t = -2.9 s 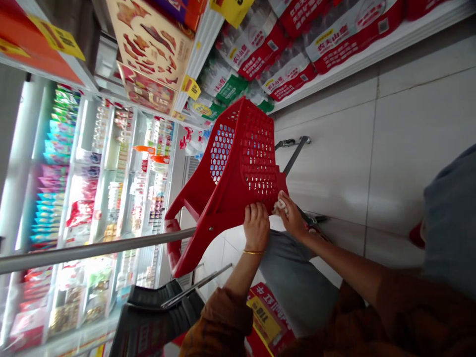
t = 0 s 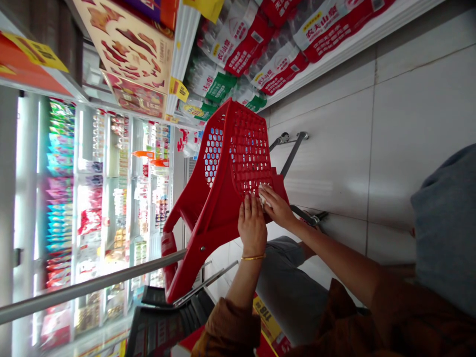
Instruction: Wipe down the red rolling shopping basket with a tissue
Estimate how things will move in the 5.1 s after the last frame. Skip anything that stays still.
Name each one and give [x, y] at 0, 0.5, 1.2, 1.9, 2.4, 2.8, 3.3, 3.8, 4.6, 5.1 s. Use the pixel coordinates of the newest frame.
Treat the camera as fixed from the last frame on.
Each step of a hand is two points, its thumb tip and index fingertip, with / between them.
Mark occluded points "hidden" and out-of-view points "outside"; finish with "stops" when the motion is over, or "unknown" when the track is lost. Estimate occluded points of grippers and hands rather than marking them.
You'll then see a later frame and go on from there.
crumpled white tissue: [263, 196] [275, 195] [274, 194] [263, 192] [266, 194] [242, 193] [260, 194] [241, 194] [247, 193] [225, 189]
left hand: [259, 212]/[259, 198] [258, 213]/[260, 197] [256, 212]/[257, 196] [249, 209]/[248, 192] [246, 209]/[247, 191] [240, 207]/[236, 190] [237, 210]/[235, 191] [234, 206]/[228, 186] [229, 207]/[223, 188] [224, 206]/[219, 185]
right hand: [265, 203]/[257, 188] [275, 200]/[269, 189] [277, 196]/[271, 185] [266, 201]/[258, 189] [268, 199]/[262, 187] [245, 201]/[235, 186] [264, 200]/[256, 188] [244, 201]/[235, 187] [253, 201]/[244, 189] [230, 200]/[218, 186]

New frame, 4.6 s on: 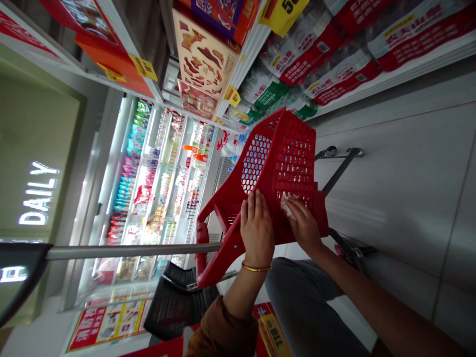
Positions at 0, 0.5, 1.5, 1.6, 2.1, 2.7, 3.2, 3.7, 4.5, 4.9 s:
red rolling shopping basket: [261, 186] [262, 186] [263, 186] [264, 187] [266, 200] [259, 209] [254, 216] [252, 222] [245, 229] [247, 227]
crumpled white tissue: [286, 204] [266, 196] [286, 205] [284, 205] [280, 207] [281, 219] [268, 213] [277, 199] [270, 209] [278, 200]
left hand: [266, 214]/[263, 194] [262, 212]/[260, 191] [265, 199]/[257, 182] [267, 201]/[259, 184] [269, 216]/[262, 198] [267, 226]/[262, 209] [267, 230]/[263, 214] [264, 232]/[263, 214] [262, 232]/[259, 217] [265, 229]/[261, 213]
right hand: [290, 214]/[283, 199] [269, 207]/[261, 192] [290, 214]/[283, 198] [290, 215]/[282, 199] [279, 227]/[275, 212] [286, 231]/[277, 216] [271, 219]/[258, 211] [281, 204]/[267, 197] [270, 221]/[256, 215] [279, 204]/[266, 199]

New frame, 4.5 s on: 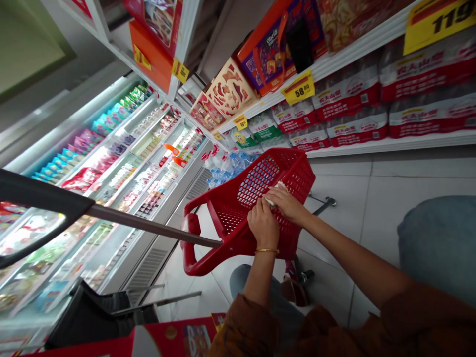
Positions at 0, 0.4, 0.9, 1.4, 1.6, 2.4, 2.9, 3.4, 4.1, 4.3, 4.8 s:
crumpled white tissue: [274, 194] [278, 191] [284, 186] [279, 203] [279, 206] [282, 218] [279, 208] [285, 217] [285, 208] [285, 211] [290, 223]
left hand: [266, 208]/[264, 199] [267, 208]/[265, 197] [267, 210]/[266, 200] [266, 219]/[266, 203] [269, 222]/[270, 205] [264, 221]/[266, 204] [269, 224]/[272, 210] [268, 224]/[272, 210] [277, 218]/[279, 206] [276, 220]/[278, 208] [274, 223]/[278, 211]
right hand: [272, 202]/[262, 198] [278, 193]/[269, 190] [285, 187]/[276, 185] [281, 211]/[272, 199] [277, 218]/[273, 204] [284, 228]/[280, 217] [277, 219]/[274, 206] [286, 226]/[282, 215] [280, 221]/[278, 208] [282, 223]/[281, 210] [290, 230]/[289, 218]

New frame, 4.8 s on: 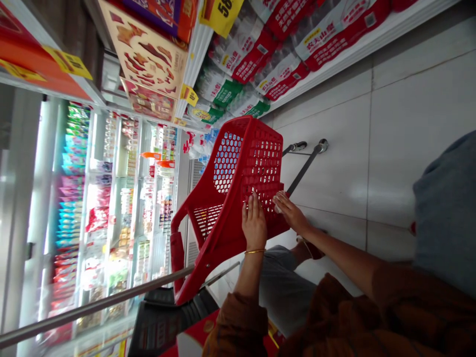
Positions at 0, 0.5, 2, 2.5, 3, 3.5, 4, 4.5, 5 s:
crumpled white tissue: [279, 202] [270, 196] [263, 188] [275, 191] [256, 183] [267, 187] [243, 177] [258, 183] [236, 173]
left hand: [259, 213]/[260, 198] [263, 212]/[262, 198] [253, 207]/[253, 192] [253, 207]/[254, 194] [250, 203]/[248, 188] [248, 205]/[247, 188] [241, 198]/[235, 182] [239, 196]/[232, 181] [238, 191]/[230, 180]
right hand: [281, 209]/[275, 199] [270, 207]/[263, 195] [265, 197]/[257, 185] [276, 197]/[271, 185] [256, 193]/[246, 182] [269, 195]/[262, 183] [242, 189]/[232, 176] [260, 191]/[252, 180] [236, 185]/[225, 177]

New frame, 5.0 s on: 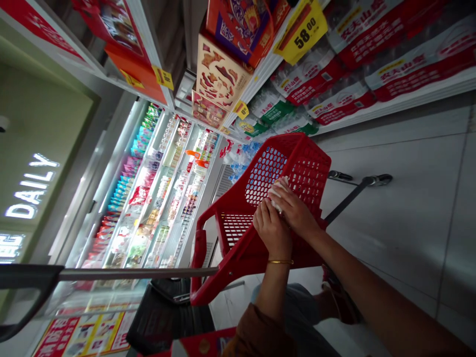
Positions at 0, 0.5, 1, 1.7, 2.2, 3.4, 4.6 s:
red rolling shopping basket: [262, 208] [260, 214] [254, 222] [250, 230] [246, 237] [248, 234] [264, 226]
crumpled white tissue: [278, 193] [281, 187] [290, 179] [295, 194] [301, 205] [310, 205] [311, 226]
left hand: [275, 212]/[269, 198] [278, 211]/[272, 198] [280, 219]/[275, 201] [282, 230]/[276, 212] [285, 241]/[279, 223] [290, 243]/[285, 225] [286, 233]/[287, 214]
right hand: [275, 206]/[266, 194] [278, 203]/[267, 193] [294, 183]/[280, 181] [299, 195]/[285, 194] [305, 206]/[289, 202] [315, 208]/[300, 201] [313, 232]/[308, 222]

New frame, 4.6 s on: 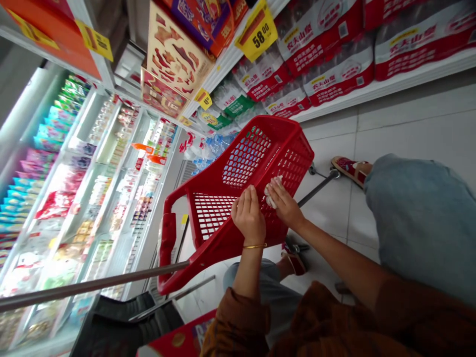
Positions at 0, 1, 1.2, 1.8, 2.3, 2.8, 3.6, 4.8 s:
red rolling shopping basket: [235, 198] [242, 194] stops
crumpled white tissue: [272, 193] [270, 192] [275, 195] [272, 190] [279, 198] [285, 201] [277, 186] [274, 176]
left hand: [254, 200]/[254, 185] [258, 198]/[257, 181] [258, 202]/[262, 184] [263, 201]/[265, 184] [263, 200]/[266, 183] [261, 199]/[267, 184] [269, 198]/[266, 185] [263, 192]/[258, 175]
right hand: [274, 200]/[270, 189] [270, 200]/[268, 187] [273, 202]/[273, 189] [271, 204]/[271, 191] [276, 206]/[278, 193] [283, 206]/[287, 192] [274, 196]/[280, 181] [271, 188]/[268, 171]

